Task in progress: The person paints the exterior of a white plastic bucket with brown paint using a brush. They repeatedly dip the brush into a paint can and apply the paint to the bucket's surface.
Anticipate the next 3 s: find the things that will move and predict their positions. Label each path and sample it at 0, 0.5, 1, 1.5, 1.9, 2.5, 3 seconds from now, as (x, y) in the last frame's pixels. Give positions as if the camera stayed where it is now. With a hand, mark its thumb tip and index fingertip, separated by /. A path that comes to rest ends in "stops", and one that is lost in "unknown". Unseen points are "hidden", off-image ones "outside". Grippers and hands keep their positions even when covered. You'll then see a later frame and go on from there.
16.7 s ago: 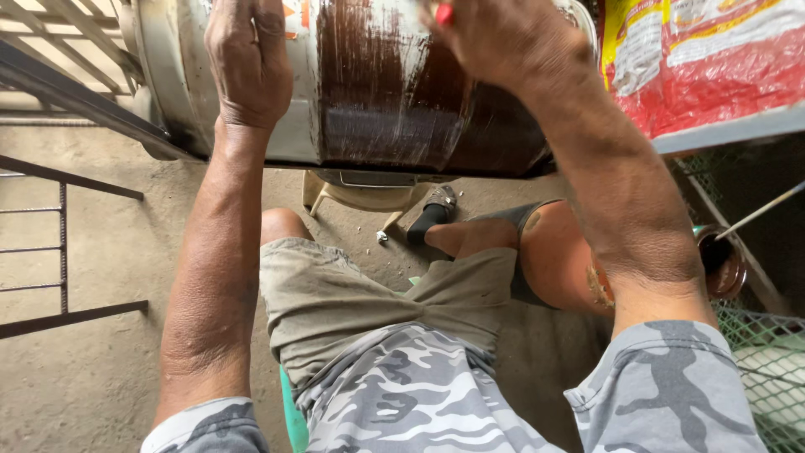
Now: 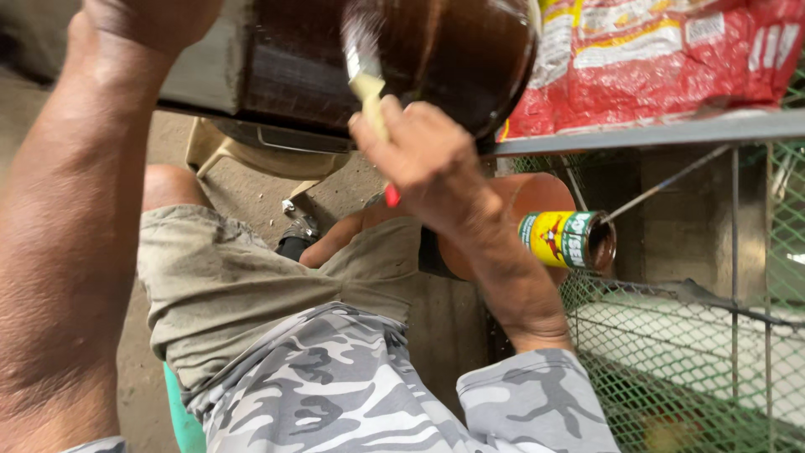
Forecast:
paintbrush with red-tipped cream handle: (371, 101) (568, 260) (590, 239) (561, 226) (605, 237) (607, 274) (632, 294)
right hand: (376, 144)/(359, 117) (566, 273)/(564, 250) (596, 236)/(591, 229) (553, 223)/(556, 217) (605, 235)/(601, 229) (631, 282)/(615, 273) (658, 303)/(642, 294)

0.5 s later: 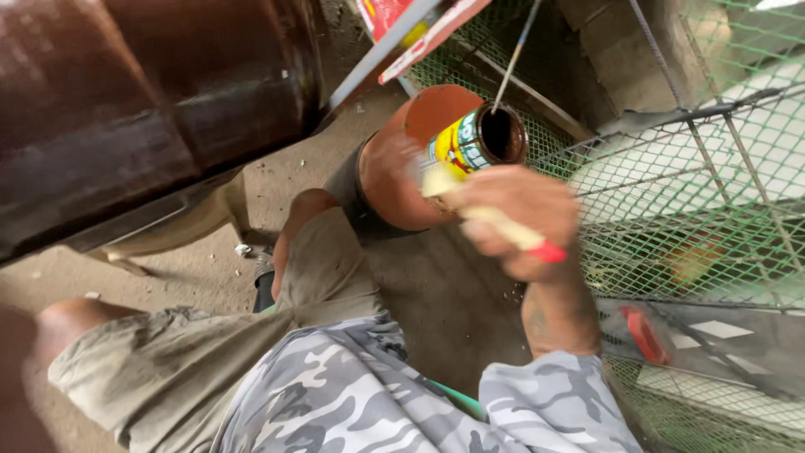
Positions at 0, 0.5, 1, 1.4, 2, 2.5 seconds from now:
paintbrush with red-tipped cream handle: (472, 208) (526, 159) (498, 155) (547, 148) (567, 183) (603, 193)
left hand: (178, 221)/(119, 185) (450, 207)/(425, 127) (455, 205)/(436, 124) (456, 206)/(440, 129) (458, 208)/(443, 134) (467, 207)/(453, 134)
right hand: (470, 224)/(467, 197) (528, 154)/(524, 148) (489, 155)/(490, 148) (545, 147)/(540, 141) (593, 184)/(578, 179) (632, 193)/(615, 188)

